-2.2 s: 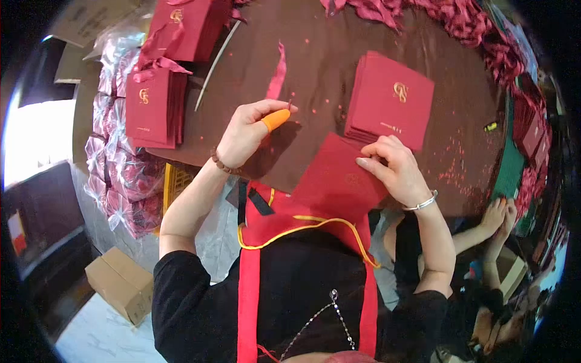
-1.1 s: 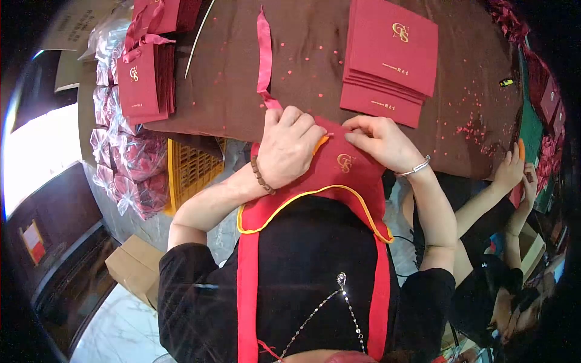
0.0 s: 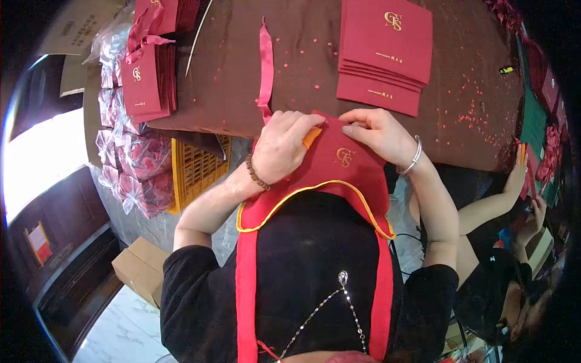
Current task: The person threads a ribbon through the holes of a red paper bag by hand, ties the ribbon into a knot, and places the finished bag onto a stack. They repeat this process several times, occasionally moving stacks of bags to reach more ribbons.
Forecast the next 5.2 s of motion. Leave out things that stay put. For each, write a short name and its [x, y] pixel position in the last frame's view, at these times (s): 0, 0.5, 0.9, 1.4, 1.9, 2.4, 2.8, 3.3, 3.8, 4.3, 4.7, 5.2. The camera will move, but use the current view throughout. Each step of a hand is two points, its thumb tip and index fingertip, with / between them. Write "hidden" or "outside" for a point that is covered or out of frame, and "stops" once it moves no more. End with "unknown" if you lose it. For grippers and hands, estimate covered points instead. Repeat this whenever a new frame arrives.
red paper bag with gold logo: [333, 160] [334, 160] [333, 161] [337, 163] [336, 163] [335, 164] [335, 165] [336, 166] [348, 174] [331, 166] [325, 166] [323, 165]
pink satin ribbon: [266, 83] [266, 81] [267, 82] [270, 85] [271, 86] [272, 87] [272, 87] [272, 90] [277, 91] [275, 81] [276, 73] [288, 135]
left hand: [315, 134]/[322, 122] [321, 132]/[324, 126] [322, 131]/[324, 127] [323, 136]/[326, 133] [324, 136]/[326, 134] [325, 134]/[326, 131] [326, 137]/[325, 134] [324, 137]/[325, 136] [332, 141]/[332, 138] [328, 134]/[333, 125] [326, 123]/[322, 120] [323, 119]/[322, 119]
right hand: [345, 132]/[340, 124] [345, 134]/[340, 125] [344, 137]/[339, 124] [349, 137]/[342, 127] [348, 137]/[341, 126] [347, 139]/[339, 128] [347, 140]/[341, 128] [347, 140]/[341, 128] [348, 141]/[341, 129] [347, 143]/[344, 130] [342, 145]/[342, 136] [341, 146]/[342, 136]

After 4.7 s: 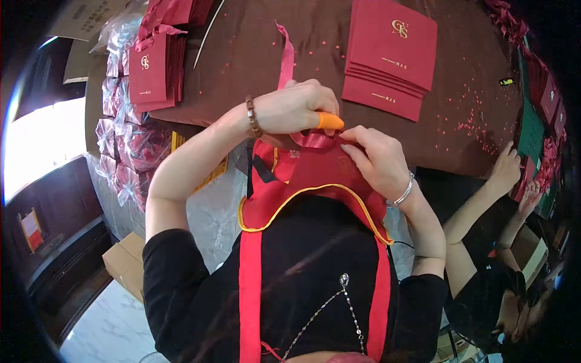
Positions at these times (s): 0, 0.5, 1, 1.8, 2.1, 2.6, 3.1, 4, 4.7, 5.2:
red paper bag with gold logo: [329, 167] [327, 165] [326, 169] [329, 163] [326, 162] [323, 165] [324, 166] [343, 172] [343, 171] [349, 175]
pink satin ribbon: [287, 73] [295, 134] [293, 134] [287, 116] [281, 121] [326, 97] [333, 91] [329, 106] [328, 106] [288, 140]
left hand: [333, 124]/[328, 122] [330, 120]/[328, 121] [324, 145]/[329, 146] [271, 66]/[257, 63] [289, 67]/[283, 62] [336, 128]/[342, 125] [335, 116]/[339, 109] [334, 148]/[339, 142] [337, 144]/[339, 140] [343, 150]/[343, 147]
right hand: [347, 147]/[347, 138] [345, 148]/[347, 138] [343, 157]/[344, 149] [357, 144]/[368, 122] [358, 152]/[368, 134] [353, 155]/[358, 136] [361, 149]/[360, 145] [357, 156]/[362, 144] [360, 148]/[351, 138] [358, 157]/[357, 140]

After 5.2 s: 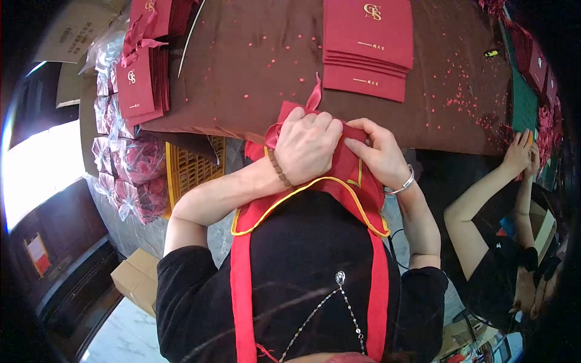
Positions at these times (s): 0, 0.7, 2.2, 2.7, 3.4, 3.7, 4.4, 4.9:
red paper bag with gold logo: [340, 163] [336, 166] [336, 167] [315, 166] [289, 156] [290, 157] [293, 157] [258, 103]
pink satin ribbon: [273, 134] [317, 97] [270, 138] [300, 93] [291, 161] [292, 159] [298, 133] [291, 60]
left hand: [330, 139]/[330, 135] [332, 140]/[330, 135] [328, 143]/[326, 142] [312, 135]/[315, 125] [314, 96]/[310, 99] [316, 92]/[310, 96] [284, 26]/[296, 29] [282, 80]/[302, 69]
right hand: [347, 144]/[345, 127] [350, 141]/[349, 130] [348, 139]/[345, 134] [337, 148]/[336, 136] [323, 151]/[323, 132] [323, 149]/[325, 128] [324, 146]/[333, 126] [309, 97]/[322, 58]

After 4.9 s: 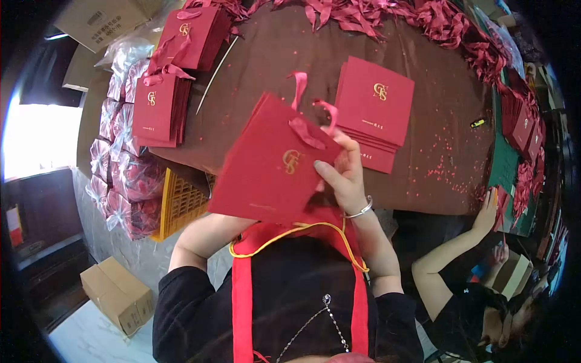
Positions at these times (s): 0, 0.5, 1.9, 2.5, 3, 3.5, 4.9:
red paper bag with gold logo: [272, 165] [306, 190] [300, 163] [295, 185] [298, 194] [304, 199] [303, 209]
pink satin ribbon: [307, 134] [306, 127] [295, 108] [296, 120] [300, 126] [304, 130] [300, 135]
pink satin ribbon: hidden hidden [279, 61] [252, 112] [247, 132] [251, 138] [252, 145]
left hand: [296, 149]/[312, 140] [285, 160]/[283, 148] [251, 101]/[252, 94] [243, 132]/[255, 128] [275, 170]/[278, 165] [287, 181]/[289, 173] [291, 182]/[297, 151]
right hand: [316, 169]/[332, 137] [344, 167]/[348, 161] [299, 138]/[305, 129] [310, 161]/[307, 143] [311, 168]/[310, 156] [313, 166]/[315, 157] [310, 184]/[307, 174]

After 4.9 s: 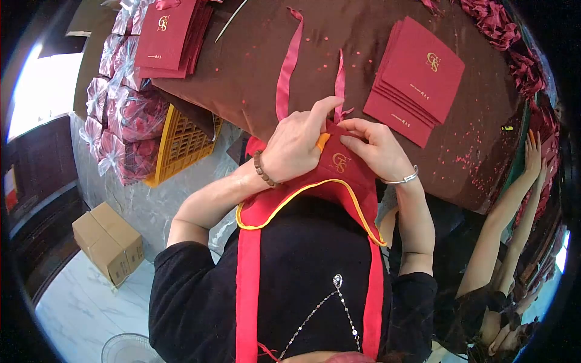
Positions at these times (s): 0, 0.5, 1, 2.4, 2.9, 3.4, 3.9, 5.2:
red paper bag with gold logo: [331, 167] [337, 173] [327, 169] [329, 173] [334, 176] [334, 176] [329, 177] [317, 176]
pink satin ribbon: [340, 82] [336, 91] [336, 94] [337, 90] [337, 89] [340, 94] [338, 95] [353, 137]
pink satin ribbon: [284, 82] [288, 89] [280, 89] [292, 90] [289, 93] [291, 94] [286, 95] [292, 146]
left hand: [323, 133]/[339, 98] [327, 151]/[365, 115] [310, 142]/[312, 113] [325, 141]/[333, 104] [328, 141]/[351, 113] [330, 151]/[359, 131] [326, 149]/[360, 115] [335, 127]/[330, 125]
right hand: [343, 140]/[339, 128] [342, 146]/[338, 137] [346, 143]/[339, 135] [344, 150]/[337, 138] [344, 152]/[335, 138] [344, 154]/[335, 139] [342, 156]/[336, 138] [332, 167]/[336, 159]

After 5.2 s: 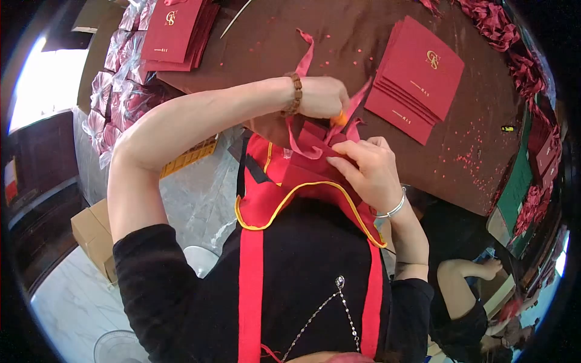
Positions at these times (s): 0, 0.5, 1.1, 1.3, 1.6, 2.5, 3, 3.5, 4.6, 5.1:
red paper bag with gold logo: [318, 169] [325, 164] [332, 166] [333, 167] [338, 172] [352, 175] [356, 178] [354, 177] [360, 183] [354, 178]
pink satin ribbon: [354, 130] [352, 92] [350, 97] [373, 121] [373, 123] [369, 125] [369, 126] [370, 126] [388, 138] [381, 129]
pink satin ribbon: [293, 141] [293, 106] [283, 119] [311, 149] [343, 101] [341, 110] [341, 111] [341, 112] [307, 135] [301, 138]
left hand: [337, 122]/[331, 120] [283, 57]/[267, 52] [312, 71]/[325, 59] [345, 120]/[356, 110] [352, 140]/[360, 135] [348, 162]/[350, 156] [350, 162]/[346, 162] [350, 160]/[346, 156] [357, 167]/[354, 164] [349, 159]/[348, 155]
right hand: [333, 160]/[337, 152] [342, 143]/[348, 125] [367, 157]/[370, 142] [367, 159]/[371, 144] [366, 164]/[371, 151] [371, 165]/[367, 160] [371, 167]/[365, 156] [372, 164]/[366, 156] [373, 170]/[369, 164] [374, 165]/[366, 152]

